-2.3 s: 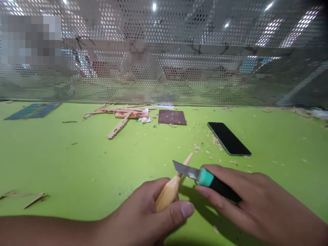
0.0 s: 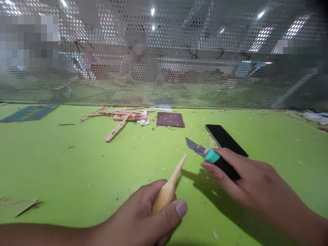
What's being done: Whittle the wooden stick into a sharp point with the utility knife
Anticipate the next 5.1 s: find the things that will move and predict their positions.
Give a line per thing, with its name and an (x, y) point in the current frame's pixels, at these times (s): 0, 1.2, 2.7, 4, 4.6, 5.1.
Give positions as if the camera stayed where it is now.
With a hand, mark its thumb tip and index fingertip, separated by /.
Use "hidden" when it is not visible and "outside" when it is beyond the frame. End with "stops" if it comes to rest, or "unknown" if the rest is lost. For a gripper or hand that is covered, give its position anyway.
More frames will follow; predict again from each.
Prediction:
pointed wooden stick: (167, 193) (168, 193) (173, 199) (172, 210) (172, 212) (170, 212)
black and teal utility knife: (217, 161) (213, 165) (228, 138) (212, 185) stops
left hand: (192, 200)/(180, 212) (194, 201)/(184, 199) (191, 227)/(185, 219) (180, 192)/(188, 227) (181, 191)/(187, 227) (174, 184)/(186, 219)
right hand: (205, 167)/(206, 164) (203, 170)/(204, 164) (214, 138)/(224, 153) (222, 141)/(234, 157) (237, 155)/(236, 156) (226, 138)/(228, 141)

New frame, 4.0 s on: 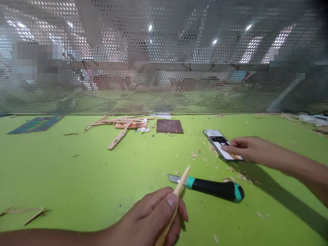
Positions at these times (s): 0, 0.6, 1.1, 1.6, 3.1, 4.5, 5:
pointed wooden stick: (172, 212) (172, 214) (170, 214) (164, 216) (169, 197) (142, 122) (147, 222)
black and teal utility knife: (208, 187) (208, 187) (208, 187) (202, 181) (201, 185) hidden (205, 162)
left hand: (178, 194)/(187, 228) (179, 193)/(187, 229) (173, 187)/(185, 221) (174, 194)/(175, 207) (190, 197)/(179, 210) (153, 128)/(152, 126) (176, 172)/(178, 174)
right hand: (218, 146)/(231, 162) (235, 159)/(235, 160) (222, 143)/(225, 146) (196, 185)/(201, 183) (195, 193)/(188, 185) unknown

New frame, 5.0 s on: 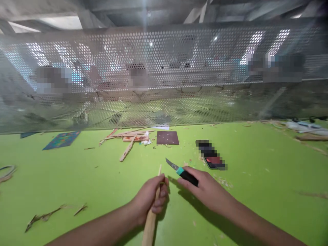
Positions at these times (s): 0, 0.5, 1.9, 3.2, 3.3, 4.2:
pointed wooden stick: (152, 213) (165, 202) (164, 194) (164, 194) (165, 196) (164, 193)
black and teal utility knife: (186, 175) (185, 175) (183, 183) (184, 180) (183, 186) (182, 181)
left hand: (171, 179)/(174, 180) (172, 184)/(177, 185) (180, 185)/(174, 201) (180, 188)/(176, 195) (180, 189)/(176, 196) (177, 184)/(174, 197)
right hand: (177, 179)/(179, 180) (182, 183)/(179, 181) (183, 193)/(179, 185) (184, 190)/(179, 183) (182, 195)/(177, 189) (183, 192)/(181, 182)

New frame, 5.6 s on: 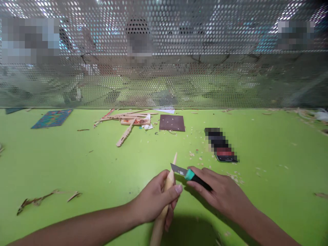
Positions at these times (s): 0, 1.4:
left hand: (184, 186)/(177, 186) (180, 180)/(174, 184)

